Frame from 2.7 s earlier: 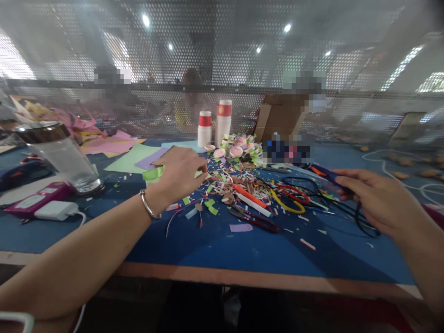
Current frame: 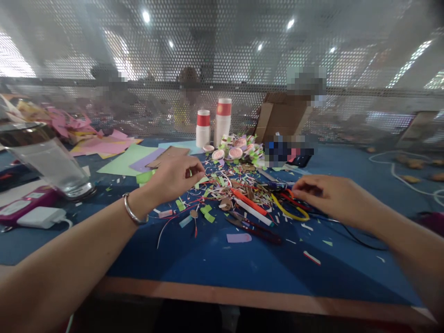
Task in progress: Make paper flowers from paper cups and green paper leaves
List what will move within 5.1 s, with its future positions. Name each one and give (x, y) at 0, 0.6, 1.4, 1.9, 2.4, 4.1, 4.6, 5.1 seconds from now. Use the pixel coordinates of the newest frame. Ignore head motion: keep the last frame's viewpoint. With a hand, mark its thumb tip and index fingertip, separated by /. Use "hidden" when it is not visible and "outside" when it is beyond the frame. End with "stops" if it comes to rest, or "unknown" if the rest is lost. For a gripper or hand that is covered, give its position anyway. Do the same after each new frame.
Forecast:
blue hot glue gun: (305, 191) (306, 196) (306, 196) (309, 192) hidden (292, 182) stops
flat white stick: (254, 213) (248, 212) (237, 223) (223, 188) (239, 166) (260, 175) stops
left hand: (202, 174)/(202, 177) (208, 181)/(208, 183) (223, 218)/(227, 217) (213, 186)/(215, 185) (234, 165)/(238, 164) (155, 150)/(161, 146) (162, 161)/(152, 156) (167, 166)/(153, 155)
right hand: (290, 194)/(291, 197) (257, 223)/(266, 228) (244, 223)/(249, 229) (297, 196)/(299, 191) unknown

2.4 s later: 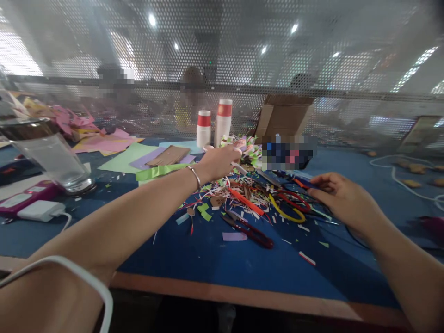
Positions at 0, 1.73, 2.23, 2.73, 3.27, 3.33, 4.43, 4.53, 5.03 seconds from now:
flat white stick: (238, 166) (259, 176) stops
red and white paper cup: (225, 109) (225, 109) (225, 109) (225, 109) (225, 109) (225, 109) (226, 94) (225, 90) (184, 140)
left hand: (232, 165)/(237, 165) (155, 148)/(161, 145) (162, 160)/(153, 154) (167, 165)/(154, 154) (181, 159)/(181, 159) (180, 160)/(181, 159) (177, 158)/(180, 156) (178, 155)/(179, 150) (185, 151)/(179, 140)

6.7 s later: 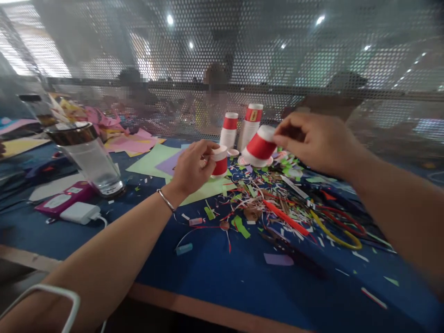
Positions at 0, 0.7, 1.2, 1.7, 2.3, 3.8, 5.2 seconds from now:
red and white paper cup: (219, 164) (232, 186) stops
red and white paper cup: (261, 147) (272, 185) (261, 176) (250, 167) (254, 171) (266, 157) (264, 163)
yellow-handled scissors: (329, 226) (329, 226) (329, 226) (334, 229) (343, 196) (324, 224) (315, 230)
left hand: (209, 160)/(217, 151) (265, 219)/(265, 168) unknown
right hand: (273, 139)/(275, 138) (298, 180)/(301, 185) (315, 195)/(319, 202) (332, 222)/(330, 218) (311, 188)/(312, 178) (288, 216)/(279, 205) (280, 213)/(278, 224)

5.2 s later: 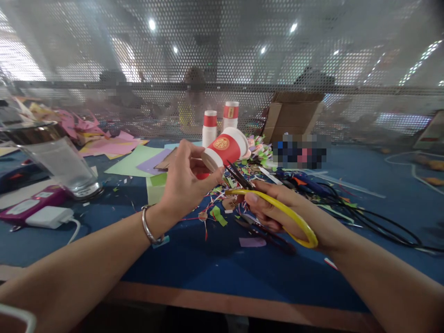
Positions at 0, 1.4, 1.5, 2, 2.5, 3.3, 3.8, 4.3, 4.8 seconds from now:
red and white paper cup: (225, 150) (227, 147) (227, 146) (226, 147) (226, 146) (231, 150) (232, 153) (238, 157) (246, 167)
yellow-handled scissors: (267, 203) (261, 207) (261, 207) (260, 209) (259, 205) (264, 202) (266, 203) (267, 200) (271, 202)
left hand: (223, 171)/(203, 158) (226, 173)/(204, 157) (226, 174)/(204, 158) (221, 174)/(204, 154) (222, 169)/(201, 152) (227, 169)/(208, 151) (231, 174)/(208, 155) (240, 182)/(216, 160) (240, 192)/(228, 172)
right hand: (242, 195)/(245, 207) (234, 199)/(223, 212) (233, 198)/(229, 214) (232, 199)/(231, 214) (231, 198)/(224, 210) (235, 192)/(230, 202) (237, 192)/(238, 209) (235, 189)/(241, 206) (234, 189)/(251, 213)

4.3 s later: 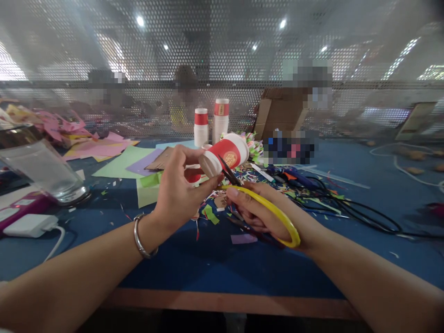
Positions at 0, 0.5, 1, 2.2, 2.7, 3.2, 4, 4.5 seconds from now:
red and white paper cup: (225, 155) (234, 165) (233, 167) (234, 167) (233, 165) (234, 169) (234, 163) (235, 165)
left hand: (227, 180)/(204, 159) (229, 190)/(217, 170) (227, 190)/(220, 172) (226, 175)/(213, 171) (227, 182)/(217, 168) (227, 183)/(220, 168) (225, 174)/(206, 157) (230, 176)/(211, 167)
right hand: (222, 188)/(230, 204) (220, 187)/(240, 210) (222, 188)/(233, 216) (219, 191)/(232, 221) (221, 189)/(235, 225) (221, 187)/(232, 225) (221, 187)/(233, 221) (221, 190)/(236, 219)

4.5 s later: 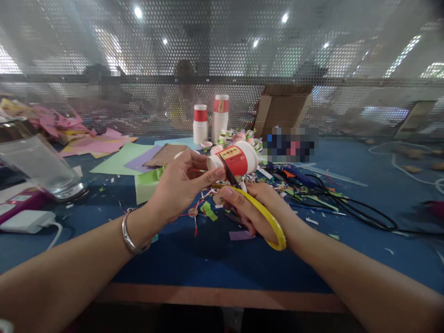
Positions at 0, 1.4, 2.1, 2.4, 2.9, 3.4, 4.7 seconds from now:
left hand: (229, 172)/(209, 163) (229, 183)/(220, 173) (227, 182)/(214, 153) (222, 166)/(213, 162) (227, 174)/(214, 164) (232, 176)/(215, 164) (224, 180)/(219, 159)

